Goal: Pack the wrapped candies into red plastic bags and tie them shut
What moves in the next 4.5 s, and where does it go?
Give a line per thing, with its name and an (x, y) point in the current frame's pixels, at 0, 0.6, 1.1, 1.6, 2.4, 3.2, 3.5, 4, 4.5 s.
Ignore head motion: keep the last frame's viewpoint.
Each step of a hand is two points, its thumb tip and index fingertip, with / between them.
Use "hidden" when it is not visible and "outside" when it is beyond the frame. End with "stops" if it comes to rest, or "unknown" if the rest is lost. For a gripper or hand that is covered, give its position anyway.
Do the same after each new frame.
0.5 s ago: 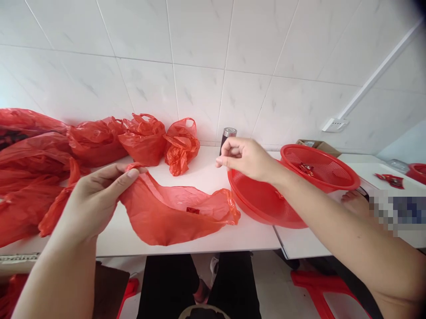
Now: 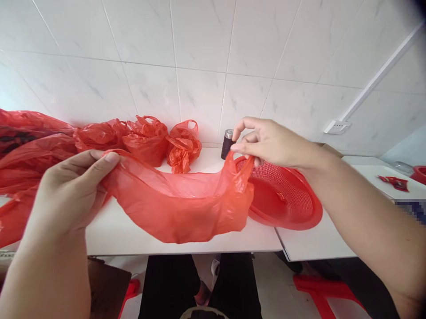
red plastic bag: (183, 206) (180, 203) (176, 212) (196, 205) (188, 225) (180, 227) (181, 225) (185, 225) (182, 218)
small red wrapped candy: (281, 196) (281, 196) (281, 196) (281, 196) (258, 175) hidden hidden hidden hidden
left hand: (118, 158)/(117, 164) (188, 166)/(191, 155) (189, 160)/(184, 178) (181, 177)/(195, 174) (173, 214)/(173, 205) (188, 211)/(187, 216) (185, 206)/(185, 213) (174, 215)/(177, 220) (174, 202)/(177, 202)
right hand: (233, 161)/(233, 158) (199, 155)/(203, 149) (195, 175)/(196, 173) (195, 174)/(187, 175) (255, 180)/(253, 173) (189, 215)/(184, 213) (201, 213)/(196, 218) (201, 208)/(199, 212) (208, 197)/(207, 201)

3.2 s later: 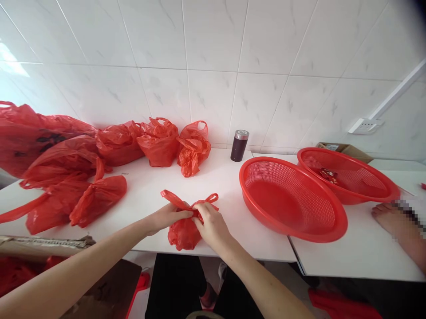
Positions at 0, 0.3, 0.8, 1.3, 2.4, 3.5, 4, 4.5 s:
red plastic bag: (186, 227) (188, 225) (192, 226) (189, 218) (175, 215) (174, 210) (184, 207) (185, 207)
left hand: (194, 212)/(194, 216) (192, 207)/(192, 213) (181, 215)/(184, 220) (181, 201)/(185, 201) (139, 198)/(140, 202) (182, 167)/(183, 181) (176, 178)/(185, 174) (157, 212)/(159, 220)
right hand: (196, 216)/(191, 214) (208, 214)/(203, 219) (208, 209)/(206, 213) (215, 198)/(215, 203) (187, 188)/(178, 175) (184, 173)/(188, 174) (183, 174)/(179, 181) (206, 176)/(205, 183)

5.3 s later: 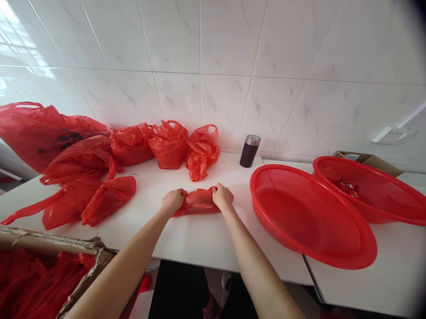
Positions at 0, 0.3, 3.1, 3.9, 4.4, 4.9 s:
red plastic bag: (198, 202) (198, 205) (129, 190) stops
red plastic bag: (198, 165) (198, 165) (199, 158) (205, 218) (209, 218) (221, 231)
red plastic colander basket: (371, 191) (371, 191) hidden (292, 196) stops
left hand: (185, 198)/(183, 195) (187, 199)/(183, 195) (202, 171)/(201, 168) (203, 217)/(199, 214) (179, 204)/(176, 206) (203, 232)/(203, 233)

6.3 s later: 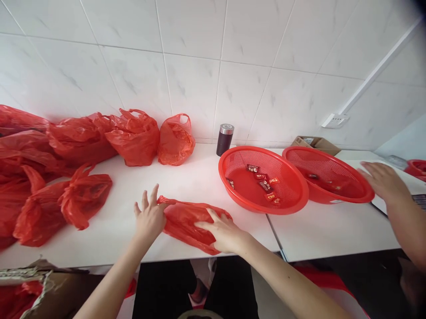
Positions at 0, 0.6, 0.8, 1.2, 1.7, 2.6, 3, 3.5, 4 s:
red plastic bag: (193, 223) (206, 231) (206, 231) (209, 227) (211, 228) (210, 225) (207, 228) (208, 229) (206, 225)
handful of dark wrapped candies: (253, 168) (253, 168) (253, 168) (252, 162) (251, 169) (204, 225) stops
handful of wrapped candies: (265, 186) (265, 186) (265, 186) (265, 186) (265, 186) (262, 187) (262, 187) (247, 171) (199, 219)
left hand: (160, 213)/(175, 203) (179, 226)/(182, 208) (178, 224)/(179, 206) (183, 222)/(184, 206) (185, 222)/(185, 205) (187, 222)/(185, 199) (180, 230)/(181, 208) (178, 224)/(173, 216) (168, 211)/(169, 209)
right hand: (216, 246)/(196, 222) (233, 191)/(227, 182) (236, 188)/(230, 183) (253, 179)/(247, 169) (254, 176)/(248, 169) (233, 176)/(229, 165) (266, 199)/(258, 187) (244, 179)/(243, 169) (243, 185)/(238, 172)

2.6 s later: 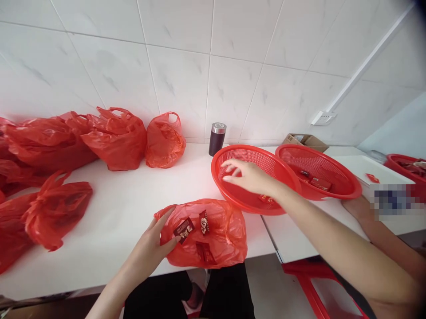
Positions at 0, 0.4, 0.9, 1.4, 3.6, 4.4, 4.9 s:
red plastic bag: (203, 234) (200, 237) (201, 238) (198, 236) (151, 231) (147, 262) (166, 229)
handful of wrapped candies: (256, 187) (256, 188) (240, 174) (190, 230) hidden hidden hidden
left hand: (178, 233)/(175, 207) (170, 242)/(171, 217) (167, 237)/(161, 227) (155, 224)/(156, 221) unknown
right hand: (226, 179)/(221, 167) (260, 199)/(252, 187) (238, 183)/(237, 172) (236, 189)/(231, 174) (240, 160)/(225, 169) (164, 200)/(171, 198) (168, 183)/(155, 183)

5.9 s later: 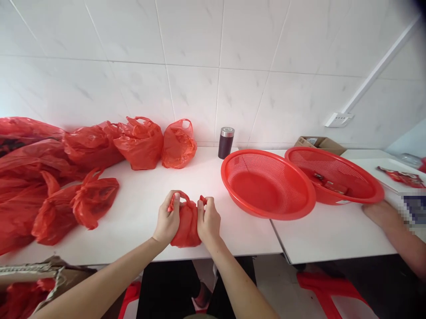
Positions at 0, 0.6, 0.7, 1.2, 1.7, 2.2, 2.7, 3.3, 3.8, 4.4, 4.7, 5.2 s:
red plastic bag: (186, 222) (180, 245) (178, 245) (183, 243) (187, 241) (196, 229) (107, 204) (115, 201) stops
red plastic bag holding spare bags: (178, 146) (178, 146) (178, 146) (178, 146) (178, 146) (178, 146) (178, 146) (187, 166) (200, 181) (188, 143) (183, 141) (183, 141)
red plastic bag: hidden hidden hidden hidden hidden hidden hidden hidden (204, 174) (242, 165) (229, 176) (197, 203)
left hand: (181, 196)/(188, 200) (169, 222)/(174, 216) (170, 222)/(175, 217) (153, 241)/(156, 237) (149, 255)/(149, 271) (182, 220)/(185, 215) (151, 171)/(147, 164) (180, 194)/(181, 192) (187, 202)/(189, 191) (190, 153)/(186, 148) (210, 196)/(199, 175) (181, 199)/(181, 210)
right hand: (200, 201)/(199, 204) (207, 212)/(208, 214) (207, 214)/(207, 215) (215, 208)/(214, 212) (213, 206)/(215, 213) (216, 204)/(218, 204) (213, 206)/(215, 202) (211, 195)/(210, 197) (208, 175)/(205, 175) (280, 162)/(290, 153) (260, 168)/(264, 161) (212, 201)/(206, 199)

